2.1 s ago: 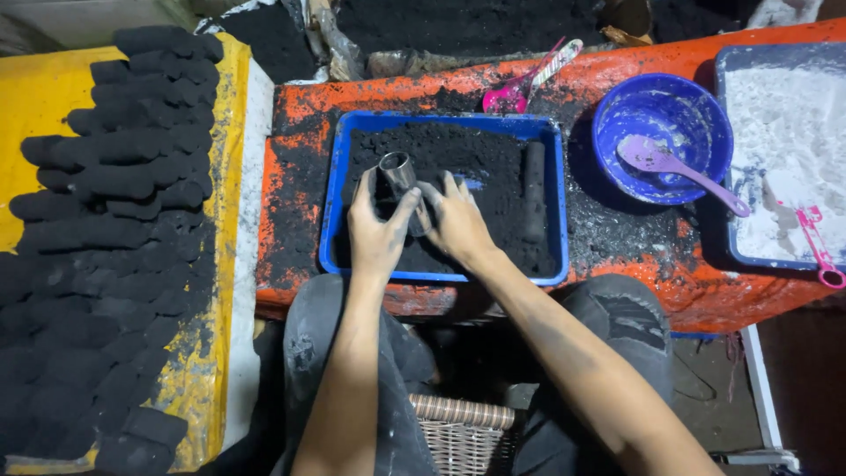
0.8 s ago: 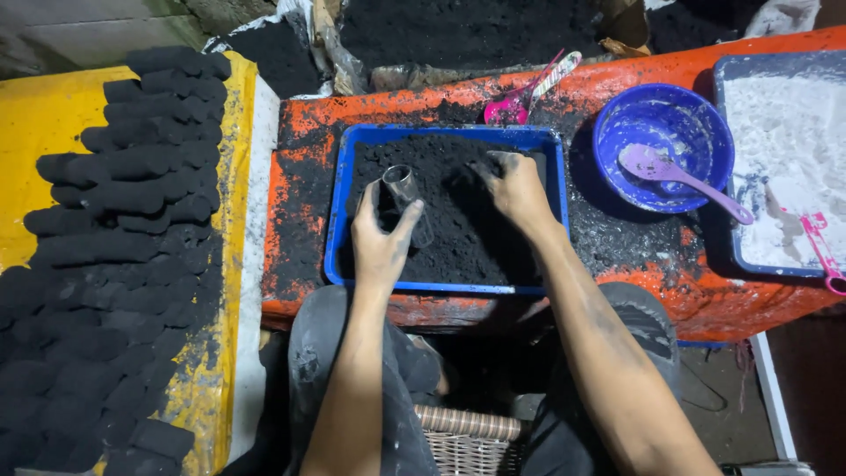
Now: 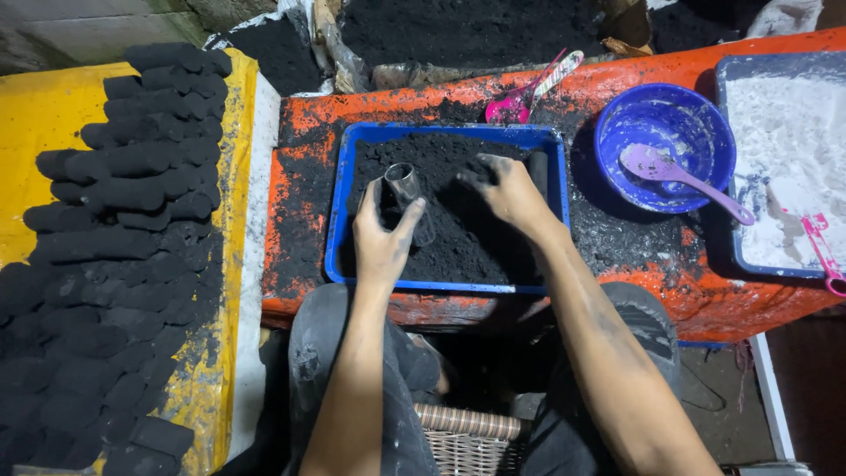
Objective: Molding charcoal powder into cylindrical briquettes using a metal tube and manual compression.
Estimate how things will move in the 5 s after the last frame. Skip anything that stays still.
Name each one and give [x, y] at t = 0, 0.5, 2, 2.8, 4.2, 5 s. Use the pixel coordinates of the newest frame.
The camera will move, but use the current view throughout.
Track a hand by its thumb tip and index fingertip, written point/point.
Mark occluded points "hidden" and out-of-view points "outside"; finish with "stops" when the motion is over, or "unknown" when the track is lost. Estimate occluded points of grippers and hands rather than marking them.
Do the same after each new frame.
right hand: [473, 180]/[473, 156] [432, 257]/[432, 174] [462, 178]/[474, 155] [479, 169]/[485, 160] [457, 162]/[466, 154] [462, 279]/[458, 187]

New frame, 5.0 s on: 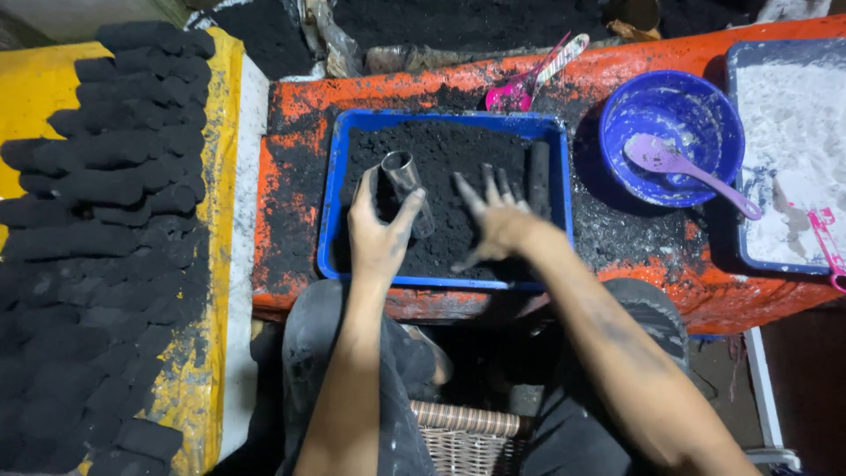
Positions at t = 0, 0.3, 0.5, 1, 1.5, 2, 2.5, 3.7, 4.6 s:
right hand: [460, 276]/[456, 179] [426, 210]/[420, 174] [447, 185]/[448, 153] [459, 158]/[462, 155] [481, 166]/[478, 159] [477, 143]/[481, 152] [414, 248]/[416, 185] [449, 157]/[456, 140] [464, 154]/[470, 139]

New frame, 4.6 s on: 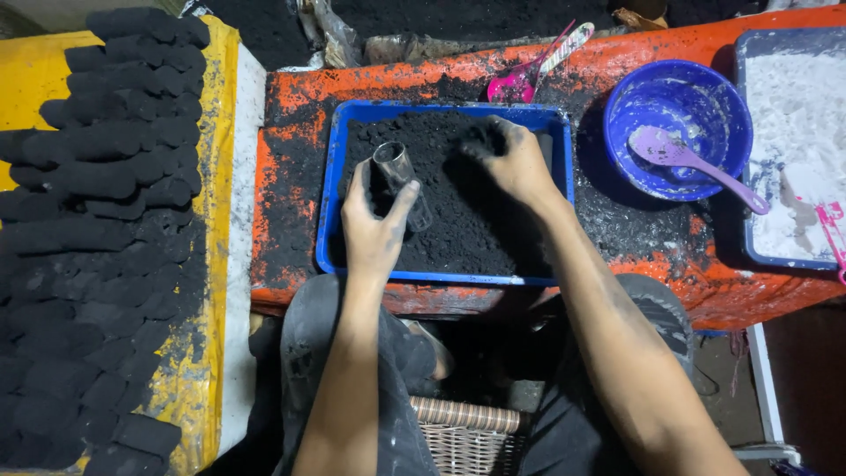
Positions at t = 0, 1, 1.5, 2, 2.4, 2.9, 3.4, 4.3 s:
metal tube mold: [400, 180] [425, 173] [420, 193] [417, 210] [420, 191] [445, 192] [446, 193] [440, 189]
left hand: [416, 180]/[393, 158] [440, 186]/[418, 151] [444, 207]/[415, 169] [440, 221]/[411, 188] [443, 196]/[413, 167] [460, 205]/[437, 172] [462, 204]/[437, 170] [451, 202]/[427, 169]
right hand: [465, 147]/[471, 131] [470, 249]/[460, 180] [472, 258]/[473, 210] [461, 269]/[476, 190] [465, 215]/[470, 173] [508, 134]/[505, 139] [516, 83]/[498, 110] [460, 256]/[463, 198]

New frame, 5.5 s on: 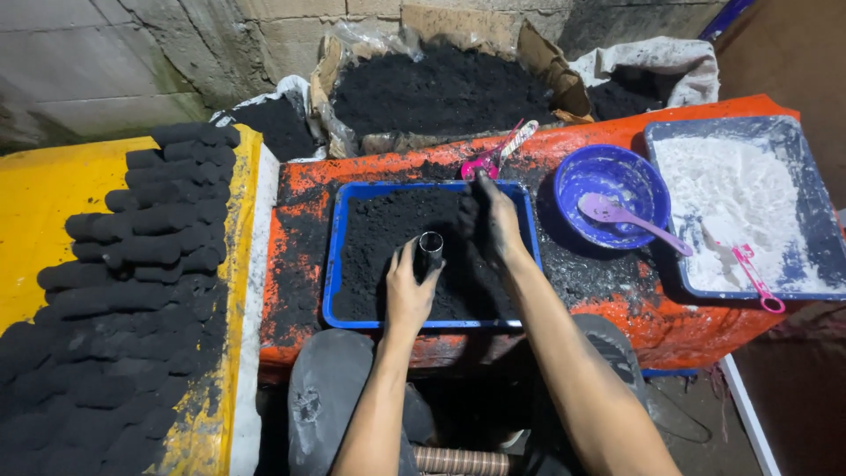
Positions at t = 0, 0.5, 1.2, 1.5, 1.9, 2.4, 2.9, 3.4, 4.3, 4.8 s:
right hand: [474, 176]/[467, 193] [448, 180]/[419, 203] [450, 302]/[443, 273] [472, 198]/[465, 204] [475, 170]/[471, 190] [466, 178]/[456, 190] [429, 282]/[445, 232] [459, 260]/[459, 254] [442, 171]/[433, 192] [442, 240]/[433, 213]

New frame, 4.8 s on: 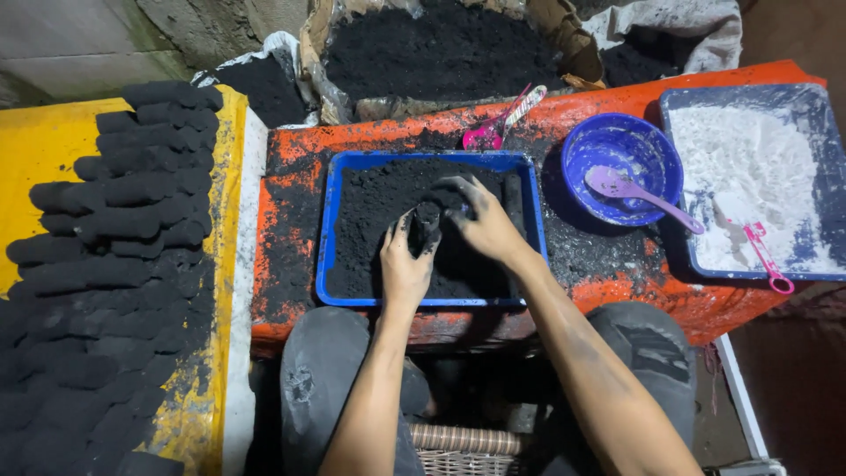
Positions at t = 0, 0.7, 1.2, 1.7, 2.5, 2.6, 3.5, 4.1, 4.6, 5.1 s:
right hand: [444, 214]/[436, 185] [437, 213]/[438, 205] [432, 221]/[431, 207] [442, 192]/[436, 184] [464, 288]/[462, 249] [460, 291]/[460, 253] [485, 151]/[475, 170] [464, 140]/[439, 167] [433, 212]/[429, 201] [424, 238]/[438, 234]

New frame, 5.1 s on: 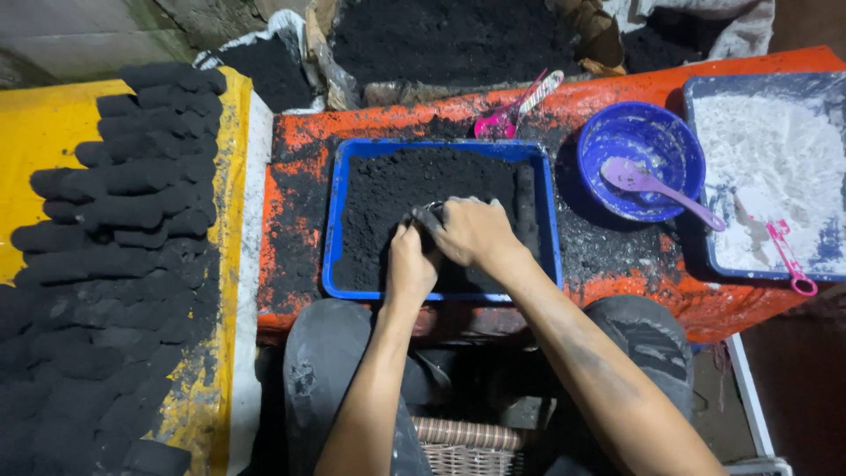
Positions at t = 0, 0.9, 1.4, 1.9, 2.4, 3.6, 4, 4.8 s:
metal tube mold: [428, 230] [437, 230] [435, 226] [433, 232] [437, 232] [442, 229] [430, 239] [443, 244]
black plunger rod: [526, 209] [529, 211] [452, 211] [437, 214] [396, 199] [422, 208] [419, 226] [487, 312]
left hand: [442, 238]/[430, 213] [451, 241]/[431, 211] [436, 242]/[421, 214] [436, 252]/[423, 216] [438, 244]/[426, 215] [442, 248]/[436, 211] [435, 246]/[434, 220] [418, 214]/[416, 210]
right hand: [432, 233]/[446, 229] [513, 246]/[540, 236] [508, 190]/[510, 169] [486, 195]/[497, 187] [443, 195]/[467, 192] [458, 202]/[461, 191] [452, 201]/[456, 184] [499, 313]/[493, 319]

